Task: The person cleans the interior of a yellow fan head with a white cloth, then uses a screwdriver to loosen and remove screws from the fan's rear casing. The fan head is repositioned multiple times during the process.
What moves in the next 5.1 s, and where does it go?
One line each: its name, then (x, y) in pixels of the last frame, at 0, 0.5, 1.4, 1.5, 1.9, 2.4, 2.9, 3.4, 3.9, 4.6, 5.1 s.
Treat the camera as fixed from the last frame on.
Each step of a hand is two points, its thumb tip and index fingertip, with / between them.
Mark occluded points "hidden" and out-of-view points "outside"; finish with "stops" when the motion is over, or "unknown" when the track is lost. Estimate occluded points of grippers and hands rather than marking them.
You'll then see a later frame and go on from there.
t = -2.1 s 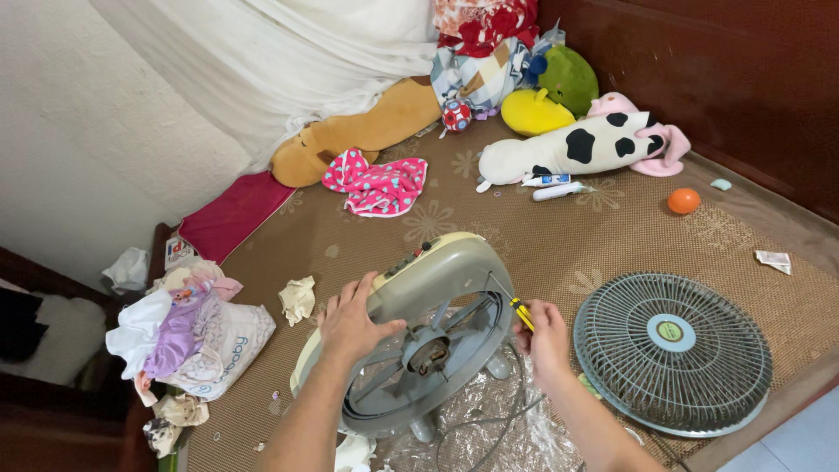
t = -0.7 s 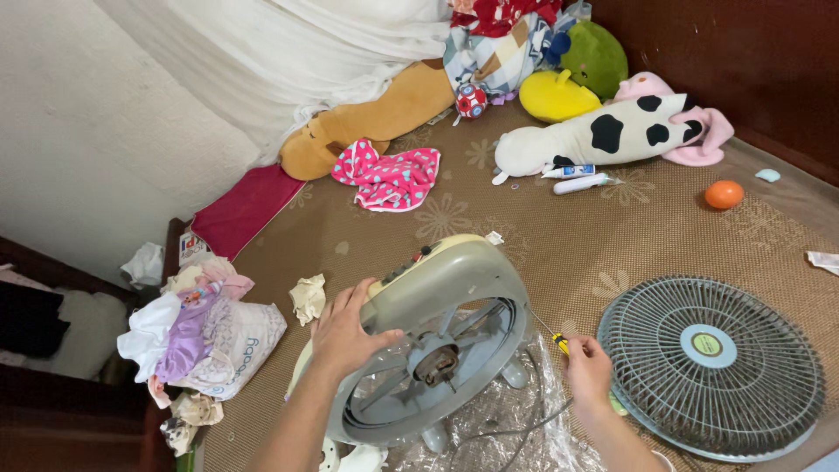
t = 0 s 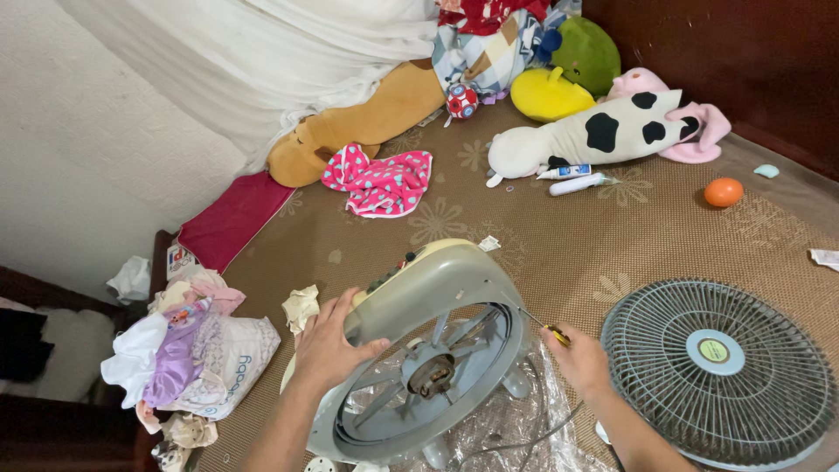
left hand: (387, 349)/(354, 289) (392, 344)/(356, 284) (400, 336)/(357, 282) (398, 337)/(357, 284) (399, 337)/(356, 284) (400, 339)/(355, 285) (400, 340)/(357, 285) (399, 340)/(355, 287) (399, 340)/(355, 285) (403, 343)/(358, 287) (404, 345)/(359, 289)
right hand: (547, 333)/(554, 330) (549, 325)/(541, 342) (570, 325)/(557, 335) (569, 331)/(563, 343) (563, 331)/(559, 337) (564, 329)/(564, 342) (561, 334)/(566, 338) (567, 333)/(566, 345) (565, 336)/(566, 340) (565, 343)/(566, 344) (566, 340)/(560, 346)

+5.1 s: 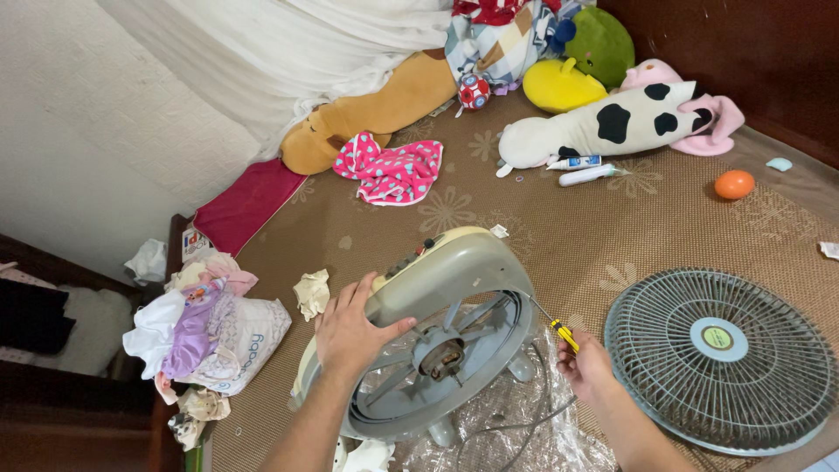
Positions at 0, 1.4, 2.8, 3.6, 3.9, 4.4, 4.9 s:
grey and yellow fan housing: (430, 334) (430, 335) (434, 331) (443, 330) (442, 328) stops
yellow and black screwdriver: (557, 325) (564, 329) (581, 339) (565, 327) (561, 328) (566, 327) (557, 330)
right hand: (574, 328)/(568, 334) (572, 332)/(570, 335) (599, 348)/(590, 347) (570, 334)/(570, 330) (571, 333)/(570, 339) (560, 326)/(565, 325) (559, 320)/(549, 338)

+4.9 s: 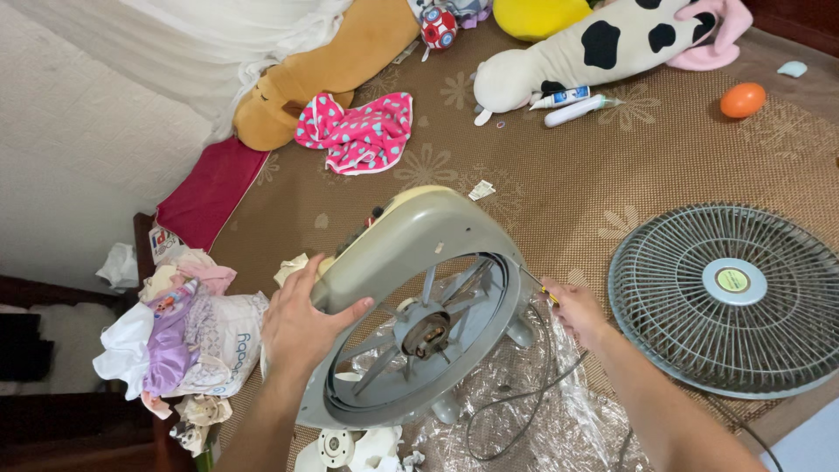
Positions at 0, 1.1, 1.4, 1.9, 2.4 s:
right hand: (545, 280)/(537, 300) (558, 284)/(562, 298) (555, 284)/(559, 295) (553, 287)/(559, 289) (559, 288)/(556, 296)

